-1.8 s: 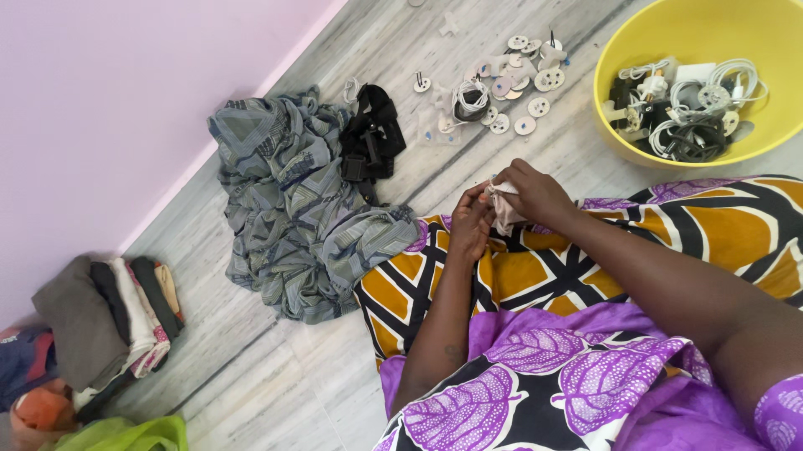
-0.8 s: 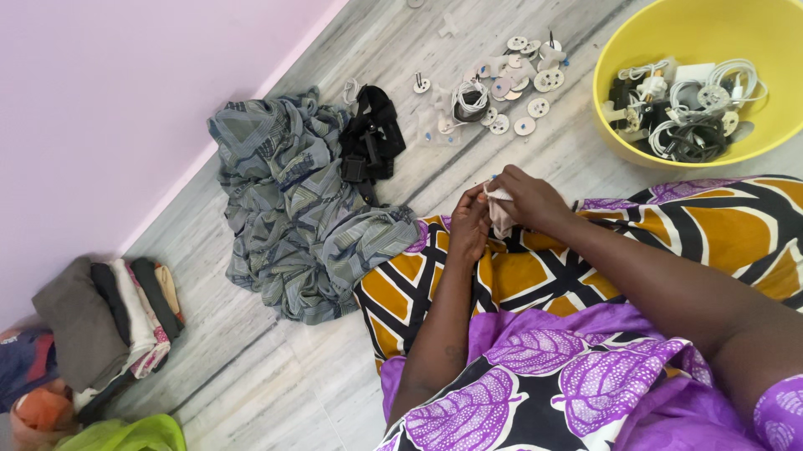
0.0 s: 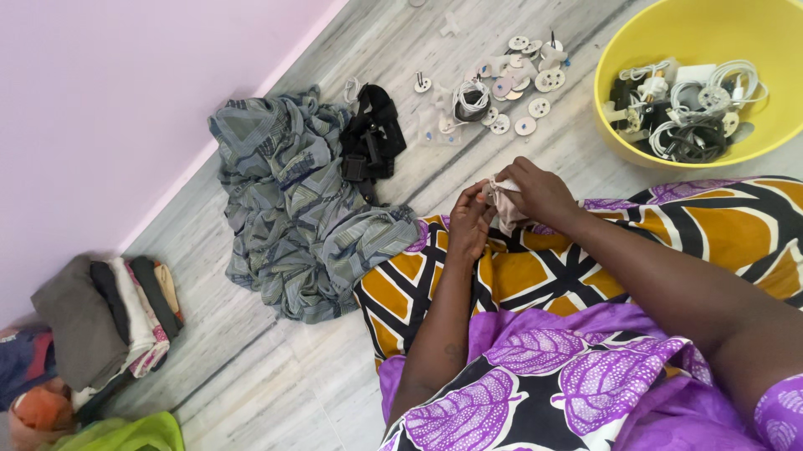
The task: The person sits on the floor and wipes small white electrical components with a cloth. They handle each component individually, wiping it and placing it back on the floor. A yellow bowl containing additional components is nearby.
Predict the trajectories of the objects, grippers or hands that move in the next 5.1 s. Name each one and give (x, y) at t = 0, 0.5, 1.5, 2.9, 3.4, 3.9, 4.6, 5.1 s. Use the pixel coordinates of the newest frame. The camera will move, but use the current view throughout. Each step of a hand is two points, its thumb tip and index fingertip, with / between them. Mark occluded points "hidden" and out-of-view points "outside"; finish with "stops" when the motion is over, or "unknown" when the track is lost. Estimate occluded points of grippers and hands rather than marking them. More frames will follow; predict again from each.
pale pink wiping cloth: (507, 207) (500, 217) (501, 213) (513, 223) (514, 227) (514, 236) (506, 207) (513, 210)
white disc with dark holes: (489, 190) (480, 193) (481, 192) (519, 147) (658, 144) stops
white disc with blue dot: (526, 125) (526, 125) (526, 125) (526, 125) (523, 123) (522, 138) (480, 213) (490, 196)
left hand: (479, 195)/(484, 185) (476, 195)/(477, 184) (472, 196)/(476, 185) (504, 149)/(505, 135) (525, 132)/(520, 115) (521, 151)/(518, 133) (486, 218)/(471, 201) (490, 204)/(484, 185)
right hand: (500, 198)/(500, 183) (495, 203)/(495, 189) (497, 199)/(497, 183) (510, 216)/(508, 210) (507, 218)/(505, 217) (512, 238)/(508, 235) (494, 186)/(496, 172) (500, 193)/(500, 182)

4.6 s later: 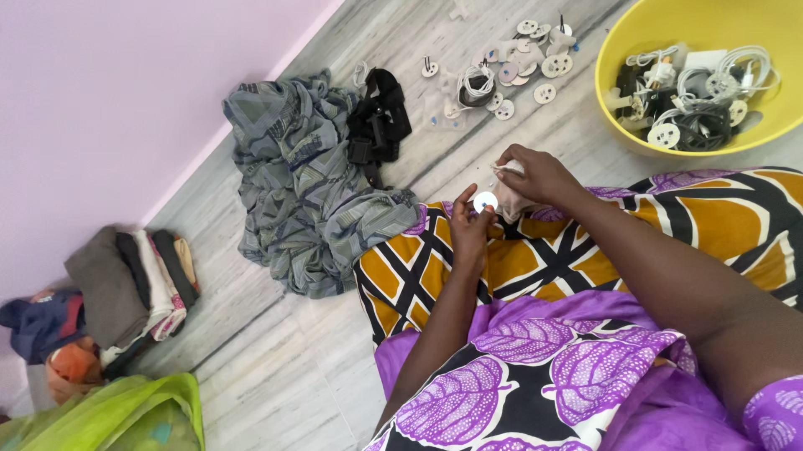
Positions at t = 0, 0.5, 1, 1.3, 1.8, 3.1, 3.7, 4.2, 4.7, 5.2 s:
pale pink wiping cloth: (512, 197) (519, 201) (515, 210) (518, 205) (516, 209) (520, 208) (515, 213) (518, 210) (519, 210) (522, 205)
white disc with blue dot: (486, 202) (498, 185) (493, 181) (496, 183) (495, 186) (506, 190) (490, 190) (499, 189) (502, 188) (506, 191)
left hand: (492, 207)/(478, 190) (497, 193)/(492, 174) (492, 187)/(491, 172) (491, 187)/(495, 175) (487, 187)/(498, 181) (497, 192)/(502, 180) (479, 186)/(491, 181) (489, 187)/(498, 178) (493, 191)/(500, 185) (493, 189)/(504, 183)
right hand: (500, 175)/(504, 162) (507, 182)/(508, 171) (505, 189)/(507, 178) (509, 188)/(508, 174) (509, 191)/(509, 178) (510, 190)/(509, 176) (505, 196)/(504, 183) (508, 194)/(506, 180) (510, 191)/(509, 180) (513, 186)/(514, 173)

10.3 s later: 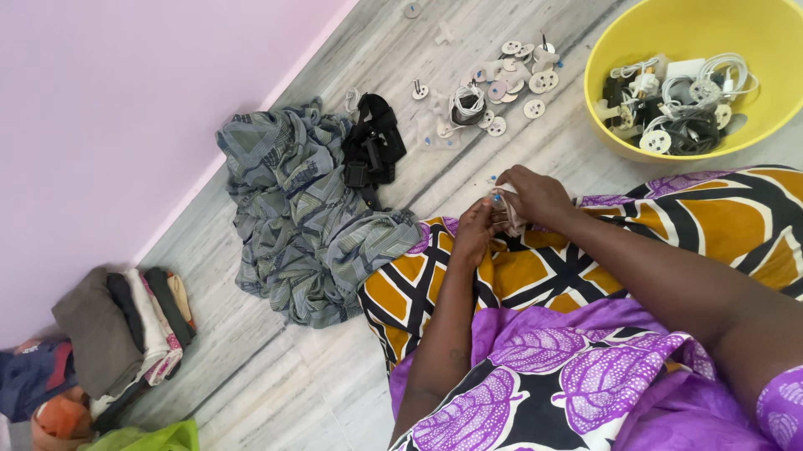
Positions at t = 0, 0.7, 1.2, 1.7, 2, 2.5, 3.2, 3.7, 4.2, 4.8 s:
white disc with blue dot: (497, 198) (491, 199) (497, 196) (482, 191) (484, 191) (493, 194) (487, 197) (493, 198) (481, 197) (498, 200)
left hand: (484, 199)/(499, 199) (482, 198)/(489, 189) (492, 203)/(492, 186) (483, 198)/(479, 182) (485, 200)/(481, 183) (489, 201)/(488, 184) (477, 196)/(483, 186) (480, 196)/(493, 194) (472, 194)/(482, 187) (486, 200)/(495, 198)

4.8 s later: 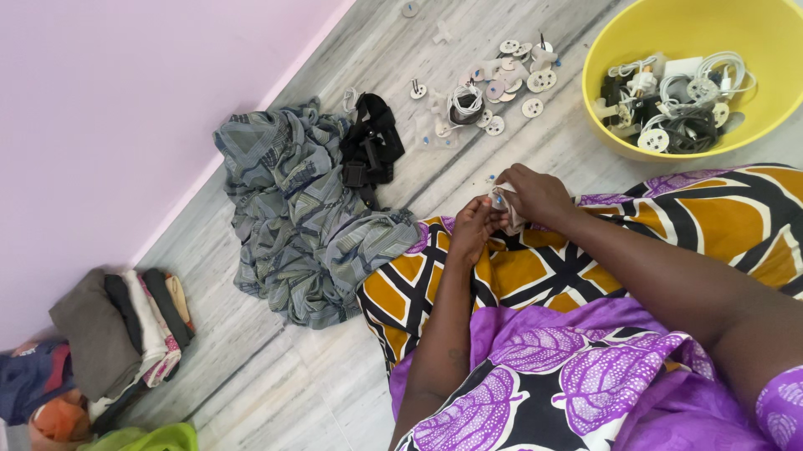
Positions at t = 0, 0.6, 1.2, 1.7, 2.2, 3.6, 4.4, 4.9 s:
left hand: (487, 199)/(496, 197) (488, 199)/(491, 188) (479, 194)/(485, 192) (491, 200)/(495, 188) (481, 196)/(484, 185) (477, 194)/(493, 195) stops

